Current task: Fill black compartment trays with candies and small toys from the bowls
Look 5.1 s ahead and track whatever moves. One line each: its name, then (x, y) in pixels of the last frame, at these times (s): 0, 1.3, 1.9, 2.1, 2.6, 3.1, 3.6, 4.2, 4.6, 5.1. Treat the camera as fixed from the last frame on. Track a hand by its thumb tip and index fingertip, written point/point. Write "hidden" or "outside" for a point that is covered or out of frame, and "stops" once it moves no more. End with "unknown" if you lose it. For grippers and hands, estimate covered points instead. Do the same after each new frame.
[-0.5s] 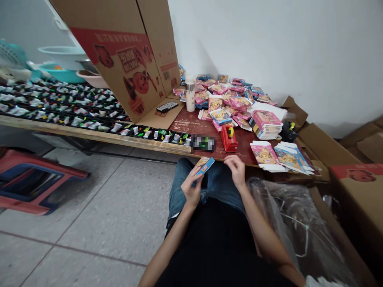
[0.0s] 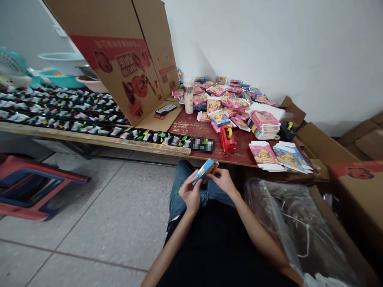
blue cartoon-printed box: (205, 171) (202, 110) stops
blue cartoon-printed box: (290, 155) (291, 155) (202, 182) (207, 187) (203, 188) (207, 181) (209, 182) (209, 191) stops
left hand: (199, 180)/(197, 178) (203, 175)/(204, 171) unknown
right hand: (208, 174)/(212, 177) (294, 163)/(293, 159) (206, 199)/(201, 181) (206, 180)/(205, 168) (205, 178)/(207, 173) (210, 171)/(208, 168) (214, 175)/(216, 161) (216, 177)/(216, 176) (217, 177)/(214, 178) (216, 175)/(218, 182)

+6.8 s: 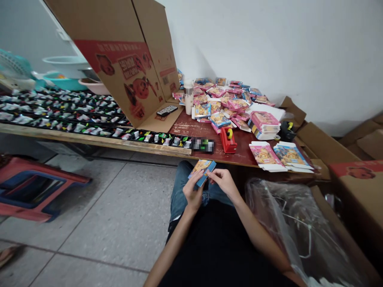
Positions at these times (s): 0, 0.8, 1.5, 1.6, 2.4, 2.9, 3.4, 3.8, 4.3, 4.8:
blue cartoon-printed box: (202, 173) (203, 175) (188, 172) (187, 172) (192, 175) (198, 179) (201, 179) (207, 179) (211, 183) (213, 191)
filled black compartment tray: (203, 145) (203, 145) (201, 145) (201, 145) (208, 168) (214, 174) (214, 174) hidden hidden hidden
left hand: (205, 181)/(203, 174) (190, 184)/(190, 167) (199, 182)/(181, 159) (197, 183)/(179, 159) (197, 192)/(189, 163) (199, 199)/(193, 164) (203, 197)/(197, 164) (207, 195)/(201, 163) (202, 178)/(200, 169) (208, 179)/(210, 176)
right hand: (207, 173)/(208, 179) (213, 167)/(209, 168) (200, 153)/(203, 133) (202, 154)/(205, 134) (211, 181)/(207, 152) (217, 189)/(207, 159) (213, 194)/(203, 159) (212, 175)/(210, 170) (219, 174)/(220, 165) (221, 182)/(222, 176)

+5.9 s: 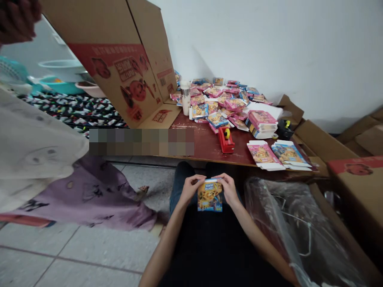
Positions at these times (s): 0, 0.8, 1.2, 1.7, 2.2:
blue cartoon-printed box: (210, 195) (209, 193) (209, 193) (196, 172) (201, 175)
left hand: (205, 180)/(205, 181) (205, 179)/(205, 179) (205, 181)/(206, 177) (197, 178)/(191, 167) (197, 179)/(191, 168)
right hand: (217, 179)/(216, 179) (230, 138)/(229, 142) (227, 147)/(226, 150) (219, 169)/(216, 173) (205, 177)/(211, 182)

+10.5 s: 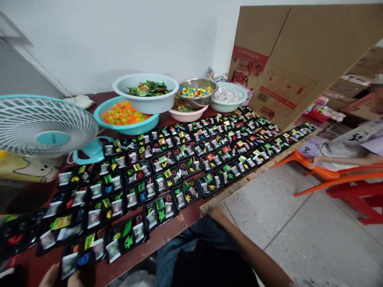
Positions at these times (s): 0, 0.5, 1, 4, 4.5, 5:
black tray with blue toy: hidden (105, 245) (96, 248) hidden (96, 245) (96, 245)
black tray with green toys: hidden (140, 249) (140, 249) (140, 249) (140, 236) (140, 224)
black tray with green toys: hidden (162, 220) (172, 202) stops
black tray with yellow toy: (210, 183) (210, 183) (210, 183) (226, 172) (233, 167) (235, 168)
right hand: (206, 207)/(206, 212) (207, 209)/(205, 212) (193, 242)/(187, 238) (223, 182)/(226, 184) (230, 177)/(233, 178) (230, 177)/(234, 177)

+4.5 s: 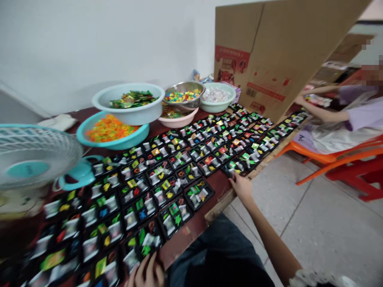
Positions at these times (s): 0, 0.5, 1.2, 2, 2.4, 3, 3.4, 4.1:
black tray with green toys: (146, 259) (144, 246) stops
black tray with yellow toy: (235, 168) (236, 169) (229, 174) stops
small white candy packet: hidden hidden (232, 174) (233, 173) (242, 169) (236, 173) (242, 169) (248, 166)
right hand: (233, 180)/(236, 180) (233, 179)/(237, 179) (228, 184)/(231, 184) (233, 175)/(238, 174) (236, 171)/(239, 172) (236, 175)/(238, 173) (240, 171)/(241, 169) (247, 169)/(246, 165)

